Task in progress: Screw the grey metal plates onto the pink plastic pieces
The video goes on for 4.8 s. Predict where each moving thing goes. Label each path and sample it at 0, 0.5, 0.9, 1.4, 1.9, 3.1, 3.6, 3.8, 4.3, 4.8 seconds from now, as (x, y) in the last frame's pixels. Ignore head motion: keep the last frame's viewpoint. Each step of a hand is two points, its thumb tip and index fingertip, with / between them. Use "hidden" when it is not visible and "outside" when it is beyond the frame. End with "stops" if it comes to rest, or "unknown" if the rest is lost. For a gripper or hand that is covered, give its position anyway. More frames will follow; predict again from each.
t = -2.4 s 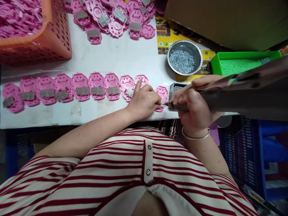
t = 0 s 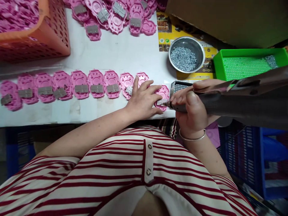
grey electric screwdriver: hidden hidden hidden (254, 105) (255, 103) hidden hidden hidden (259, 112) (255, 119)
pink plastic piece with grey plate: (162, 98) (162, 98) (163, 97) (162, 98) (161, 99) (161, 98) (162, 98) (162, 98) (160, 81) (145, 46)
pink plastic piece with grey plate: (142, 81) (142, 81) (142, 81) (142, 81) (142, 81) (142, 81) (142, 81) (142, 81) (143, 84) (144, 87)
left hand: (163, 109)/(163, 100) (162, 107)/(162, 101) (162, 107)/(162, 102) (161, 110)/(162, 103) (161, 111)/(161, 102) (162, 110)/(161, 100) (161, 110)/(162, 99) (160, 107)/(163, 99) (163, 94)/(158, 83) (148, 99)/(149, 85)

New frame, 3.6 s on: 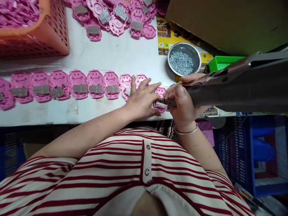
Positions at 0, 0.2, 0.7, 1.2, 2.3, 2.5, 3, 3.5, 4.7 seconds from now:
grey electric screwdriver: hidden hidden (249, 115) (245, 121) (245, 121) (245, 120) (248, 121) (242, 117) (229, 106)
pink plastic piece with grey plate: (160, 100) (160, 99) (158, 83) (146, 49) stops
pink plastic piece with grey plate: (141, 83) (141, 83) (142, 86) (143, 88) (142, 86) (142, 86) (155, 100) stops
left hand: (159, 111)/(161, 101) (159, 108)/(161, 100) (162, 95)/(157, 85) (146, 100)/(148, 87) (146, 93)/(144, 89) (145, 90)/(142, 88) (154, 106)/(155, 103) stops

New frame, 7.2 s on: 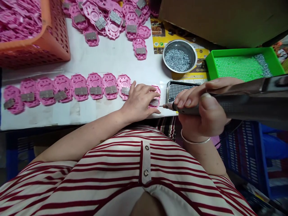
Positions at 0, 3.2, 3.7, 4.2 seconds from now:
grey electric screwdriver: (232, 104) hidden hidden (244, 107)

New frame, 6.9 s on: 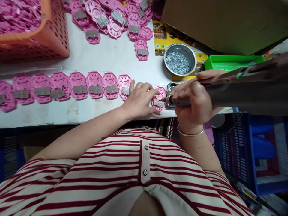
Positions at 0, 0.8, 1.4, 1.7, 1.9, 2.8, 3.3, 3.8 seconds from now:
grey electric screwdriver: hidden (243, 110) (243, 114) (237, 118) (235, 118) (228, 119) (242, 126) (239, 121)
pink plastic piece with grey plate: (159, 99) (160, 99) (161, 96) (147, 60) (130, 44) stops
pink plastic piece with grey plate: (125, 87) (125, 87) (125, 87) (125, 87) (126, 87) (141, 91) (159, 98) (158, 98)
pink plastic piece with grey plate: (110, 85) (110, 85) (110, 85) (110, 85) (113, 85) (127, 84) (148, 88) (147, 88)
left hand: (160, 110)/(159, 95) (163, 112)/(158, 108) (160, 108)/(163, 96) (152, 75)/(149, 49) (134, 84)/(133, 70) (140, 102)/(144, 95) (155, 106)/(159, 99) (155, 103)/(156, 100)

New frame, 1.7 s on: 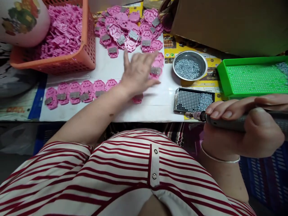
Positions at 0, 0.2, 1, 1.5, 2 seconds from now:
grey electric screwdriver: (245, 122) (243, 122) (235, 123) (253, 131) (249, 126)
pink plastic piece with grey plate: (155, 69) (141, 57) stops
pink plastic piece with grey plate: (137, 97) (136, 93) (149, 97) (167, 104) (166, 103)
pink plastic piece with grey plate: (111, 86) (116, 87) (137, 90) (156, 94) (155, 94)
left hand: (160, 82)/(157, 60) (143, 90)/(143, 78) (148, 107)/(152, 100) (163, 111)/(167, 104) (163, 108)/(164, 105)
right hand: (251, 106)/(227, 121) (241, 110)/(231, 120) (232, 111)/(218, 123) (242, 116)/(227, 125) (237, 113)/(218, 122)

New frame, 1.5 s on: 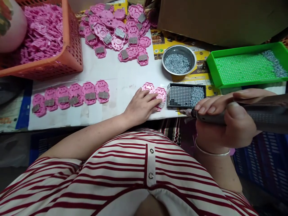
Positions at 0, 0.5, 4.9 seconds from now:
grey electric screwdriver: (241, 117) (236, 112) hidden
right hand: (229, 103)/(216, 113) (225, 100)/(207, 112) unknown

